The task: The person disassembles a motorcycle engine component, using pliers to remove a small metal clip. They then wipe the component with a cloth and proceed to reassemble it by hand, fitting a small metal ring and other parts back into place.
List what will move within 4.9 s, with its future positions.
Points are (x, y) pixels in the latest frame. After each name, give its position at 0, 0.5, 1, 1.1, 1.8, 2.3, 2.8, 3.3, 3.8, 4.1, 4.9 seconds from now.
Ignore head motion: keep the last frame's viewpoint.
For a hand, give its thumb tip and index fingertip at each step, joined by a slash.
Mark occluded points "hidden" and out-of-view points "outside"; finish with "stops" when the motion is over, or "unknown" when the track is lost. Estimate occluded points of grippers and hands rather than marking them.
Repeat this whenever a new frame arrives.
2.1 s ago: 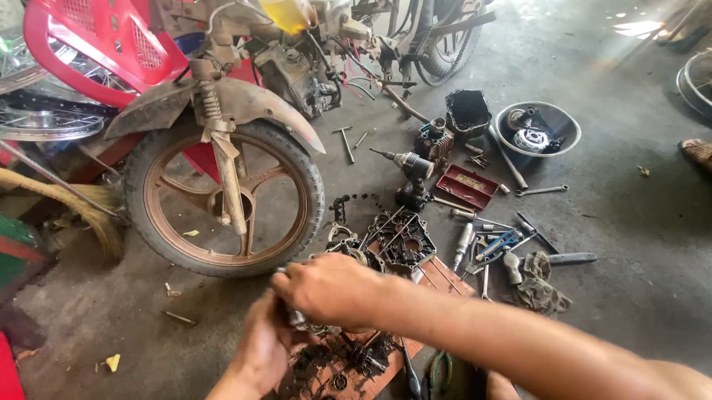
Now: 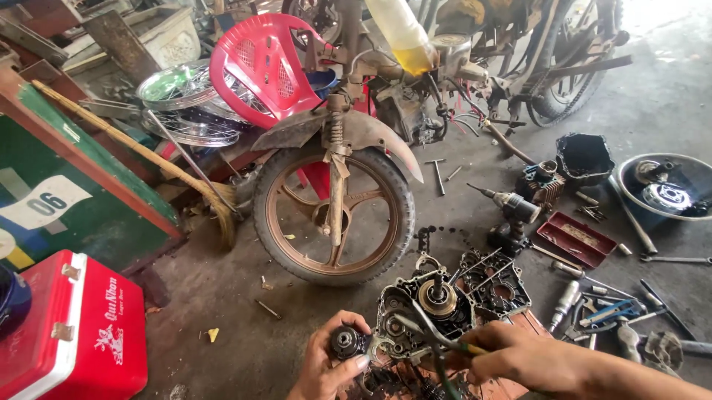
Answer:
black cylindrical gear shift drum: (347, 342) (350, 350) (351, 350) (352, 351) (357, 352) (361, 351) (360, 340) (359, 353) (363, 361) stops
pliers with green and yellow handles: (436, 340) (424, 365) (415, 383) (416, 384) (428, 378) (432, 370) (444, 319) (435, 360) (438, 369) stops
left hand: (359, 360)/(362, 332) (354, 367)/(361, 334) (355, 369)/(364, 338) (356, 370)/(365, 340) (365, 371)/(374, 346) (371, 370)/(379, 350) (385, 352)/(372, 310) (379, 371)/(382, 339) (381, 380)/(383, 354) (378, 380)/(381, 355) (373, 382)/(379, 357)

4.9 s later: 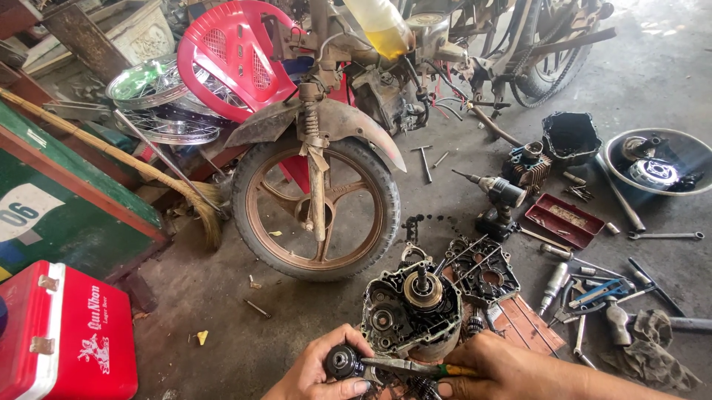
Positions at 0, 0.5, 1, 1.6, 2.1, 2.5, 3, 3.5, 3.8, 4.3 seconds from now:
black cylindrical gear shift drum: (343, 362) (348, 367) (352, 373) (347, 366) (347, 358) (348, 357) (349, 356) (335, 360) (330, 370) (338, 373)
pliers with green and yellow handles: (421, 368) (422, 371) (422, 377) (416, 373) (416, 360) (417, 359) (417, 359) (418, 350) (415, 358) (408, 385)
metal shift fork with ring: hidden hidden hidden hidden hidden hidden hidden (363, 371) (350, 390) hidden
left hand: (358, 385)/(365, 357) (362, 386)/(367, 359) (365, 395)/(374, 353) (357, 392)/(370, 344) (358, 383)/(371, 339) (360, 379)/(372, 337) (362, 378)/(372, 337) (345, 385)/(358, 330) (324, 391)/(352, 343) (336, 399)/(367, 360)
right hand: (439, 391)/(441, 386) (442, 394)/(457, 391) outside/(448, 386) (448, 397)/(445, 378) (455, 393)/(457, 369) (457, 388)/(460, 365) (457, 389)/(456, 362) (437, 380)/(451, 367) (438, 387)/(441, 371) (448, 394)/(448, 387)

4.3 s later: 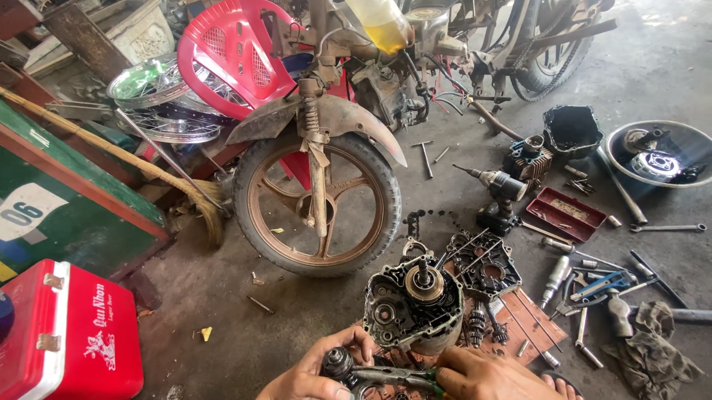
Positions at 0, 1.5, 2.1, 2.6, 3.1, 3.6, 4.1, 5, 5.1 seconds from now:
black cylindrical gear shift drum: (339, 366) (343, 357) (342, 348) (351, 352) (353, 350) (353, 347) (352, 348) (359, 350) (358, 348)
pliers with green and yellow handles: (409, 378) (412, 351) (420, 370) (422, 365) stops
metal shift fork with ring: hidden hidden (326, 354) (338, 360) (340, 360) (346, 371) (345, 370) (350, 367) (350, 366)
left hand: (338, 391)/(368, 353) (353, 380)/(368, 345) (332, 333)/(364, 310) (342, 335)/(367, 317) (344, 337)/(364, 321) (357, 348)/(366, 330) (354, 346)/(364, 331) (361, 346)/(372, 335) (361, 344)/(371, 334)
right hand: (449, 387)/(449, 379) (434, 378)/(449, 365) (446, 382)/(441, 375) (441, 384)/(459, 385) (439, 385)/(458, 392) (435, 381)/(442, 383) (434, 379)/(441, 377) (436, 382)/(428, 369) (436, 382)/(429, 369)

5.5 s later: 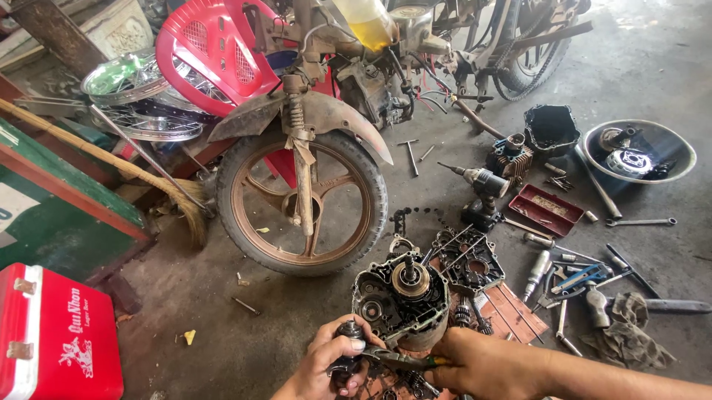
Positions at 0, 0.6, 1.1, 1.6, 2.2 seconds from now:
black cylindrical gear shift drum: (348, 347) (319, 342) (323, 344) (329, 354) (299, 343)
pliers with green and yellow handles: (412, 361) (400, 365) (394, 351) (396, 361) (403, 383)
metal shift fork with ring: (327, 356) (314, 348) (311, 353) (309, 362) (294, 353)
left hand: (353, 345)/(364, 339) (320, 325)/(333, 322) (317, 325)/(336, 325) (312, 336)/(339, 339) (296, 335)/(310, 323)
right hand: (429, 377)/(428, 372) (417, 379)/(432, 385) (405, 367)/(404, 366) (409, 378)/(414, 370) (426, 399)/(435, 394)

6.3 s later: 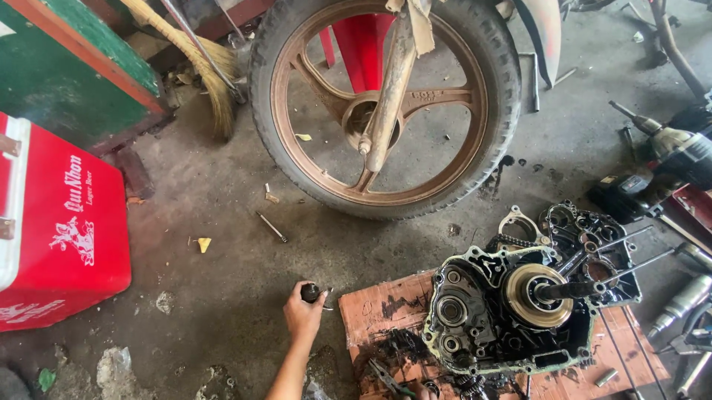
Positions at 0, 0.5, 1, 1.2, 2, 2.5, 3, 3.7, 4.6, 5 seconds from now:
black cylindrical gear shift drum: (310, 293) (323, 288) (320, 300) (342, 329) outside outside outside outside outside outside
metal shift fork with ring: hidden hidden hidden (359, 303) outside outside outside outside outside outside
left hand: (326, 293)/(311, 285) (332, 289)/(318, 280) (338, 304)/(325, 294) (365, 335)/(353, 313) outside outside outside outside outside outside

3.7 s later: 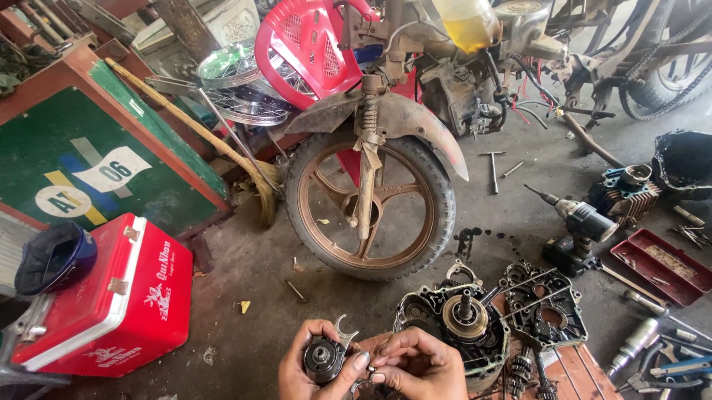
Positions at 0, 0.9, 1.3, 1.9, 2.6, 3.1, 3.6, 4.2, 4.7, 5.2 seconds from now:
black cylindrical gear shift drum: (323, 359) (324, 361) (319, 361) (319, 359) (322, 362) (340, 374) (337, 377) (335, 392) (332, 387) (339, 355)
metal shift fork with ring: (345, 336) (346, 337) (342, 333) (341, 334) (341, 333) (361, 350) (393, 341) (360, 373) (360, 383) (368, 366)
left hand: (360, 355)/(337, 341) (362, 362)/(339, 343) (359, 361)/(334, 337) (354, 355)/(332, 341) (354, 355)/(334, 343) (367, 385)/(347, 349) (368, 398)/(346, 351) (338, 386)/(352, 357) (332, 351)/(345, 359) (350, 375)/(347, 350)
right hand: (379, 371)/(388, 352) (385, 362)/(389, 346) (378, 363)/(377, 353) (369, 367)/(372, 354) (370, 365)/(373, 353) (391, 338)/(366, 354) (410, 328)/(402, 337) (376, 360)/(361, 342) (362, 391)/(355, 366) (355, 389)/(358, 355)

